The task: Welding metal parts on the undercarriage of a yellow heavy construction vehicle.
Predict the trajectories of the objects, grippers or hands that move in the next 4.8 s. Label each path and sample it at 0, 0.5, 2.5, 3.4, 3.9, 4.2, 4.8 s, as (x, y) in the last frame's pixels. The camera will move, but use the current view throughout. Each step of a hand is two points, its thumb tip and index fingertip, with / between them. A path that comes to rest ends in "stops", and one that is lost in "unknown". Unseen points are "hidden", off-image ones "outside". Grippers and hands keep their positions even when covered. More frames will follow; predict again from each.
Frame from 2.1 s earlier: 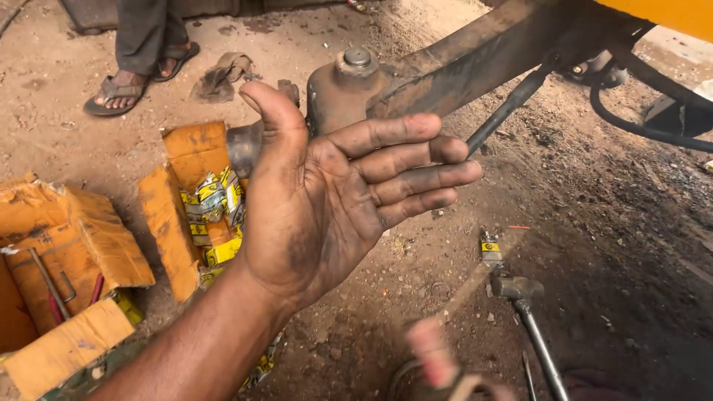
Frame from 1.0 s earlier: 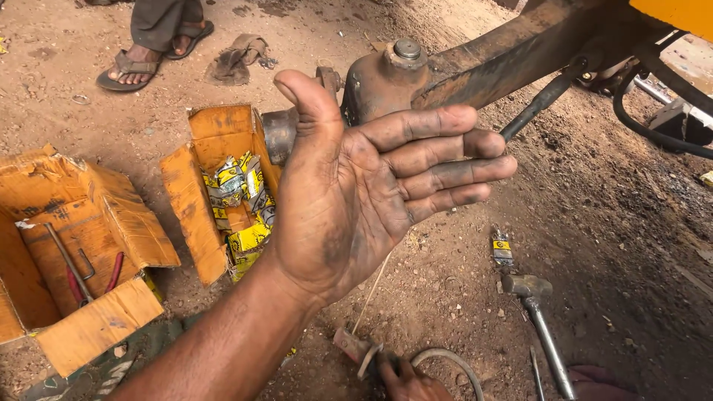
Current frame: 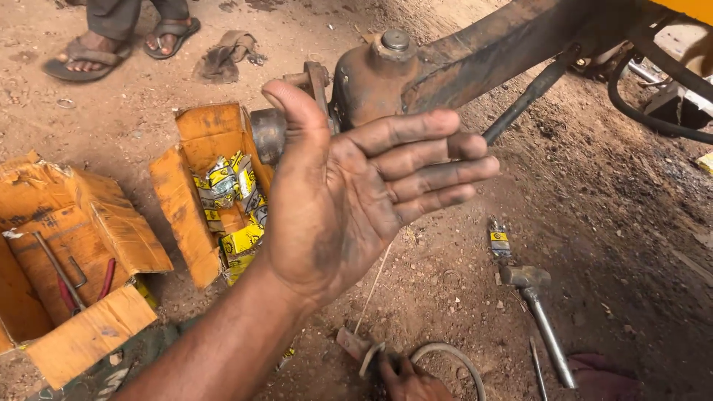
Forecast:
welding electrode holder with rod and cable: (369, 358) (375, 343) hidden (353, 330) hidden hidden hidden
left hand: (277, 92)/(454, 136) (298, 105)/(472, 143) (291, 81)/(462, 119) outside outside outside/(470, 20) (341, 9)/(484, 51)
right hand: (384, 384)/(380, 350) (398, 379)/(385, 338) unknown

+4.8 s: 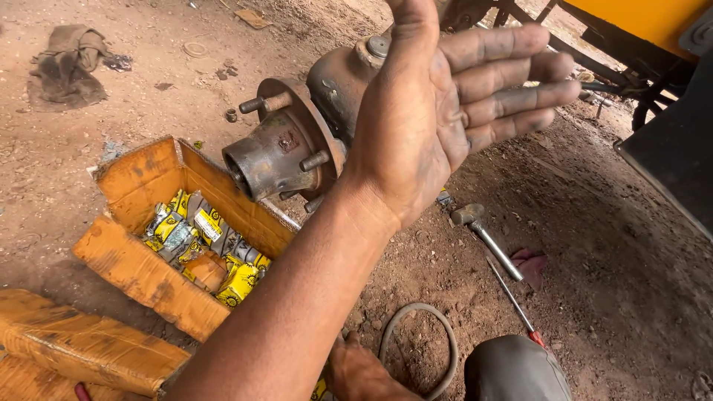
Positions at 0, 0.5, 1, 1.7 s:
left hand: outside/(538, 34) (430, 23)/(537, 97) (408, 22)/(529, 83) (485, 80)/(562, 163)
right hand: (339, 365)/(331, 329) (347, 360)/(339, 323) (359, 365)/(352, 321) (342, 348)/(355, 321)

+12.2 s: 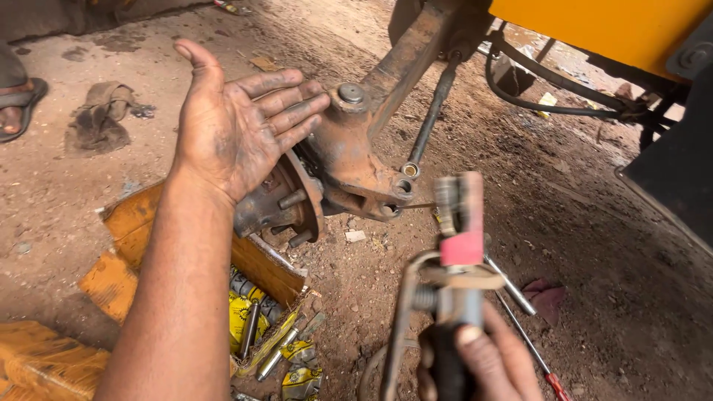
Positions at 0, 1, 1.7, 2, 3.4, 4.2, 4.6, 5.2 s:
welding electrode holder with rod and cable: (459, 284) hidden hidden (448, 322) (460, 230) (456, 226) (429, 227) (460, 223)
left hand: (173, 47)/(297, 74) (155, 29)/(301, 65) (164, 41)/(289, 59) (166, 40)/(297, 59) (65, 133)/(154, 122) (162, 66)/(260, 81) (165, 59)/(267, 76) (161, 67)/(266, 79)

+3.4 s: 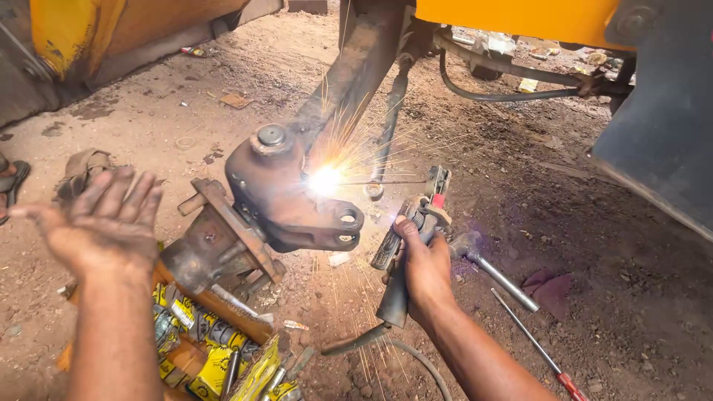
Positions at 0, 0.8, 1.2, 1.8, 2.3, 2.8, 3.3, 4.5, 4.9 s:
welding electrode holder with rod and cable: (421, 228) (414, 226) (388, 230) (424, 220) (429, 215) (428, 209) (440, 224) (418, 220) (419, 212)
left hand: (9, 209)/(106, 177) (71, 133)/(189, 121) (68, 128)/(192, 115) (67, 135)/(191, 118) (52, 132)/(184, 116) (37, 130)/(179, 113) (47, 131)/(175, 103) (77, 131)/(198, 116) (82, 132)/(199, 118)
right hand: (400, 220)/(406, 231) (393, 222)/(400, 230) (370, 252)/(397, 218) (411, 226)/(413, 226) (412, 220)/(415, 217) (413, 217)/(418, 211) (439, 206)/(431, 219) (405, 211)/(406, 225) (405, 219)/(407, 220)

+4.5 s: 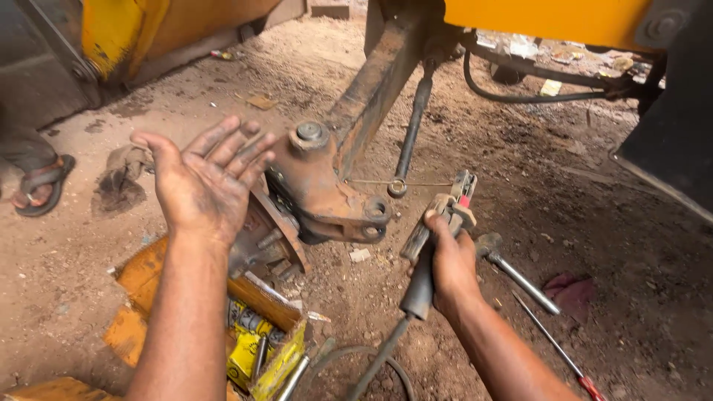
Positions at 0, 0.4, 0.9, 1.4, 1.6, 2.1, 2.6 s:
welding electrode holder with rod and cable: (442, 223) (443, 215) (428, 215) (408, 223) (458, 238) (464, 236) (455, 232)
left hand: (130, 133)/(235, 120) (134, 134)/(235, 122) (129, 130)/(236, 120) (140, 131)/(242, 120) (145, 130)/(250, 121) (185, 222)/(284, 212) (214, 253)/(289, 249)
right hand: (430, 214)/(430, 227) (429, 221)/(431, 223) (415, 234)/(425, 217) (400, 251)/(415, 219) (462, 212)/(445, 225) (466, 218)/(451, 225) (451, 214)/(435, 227)

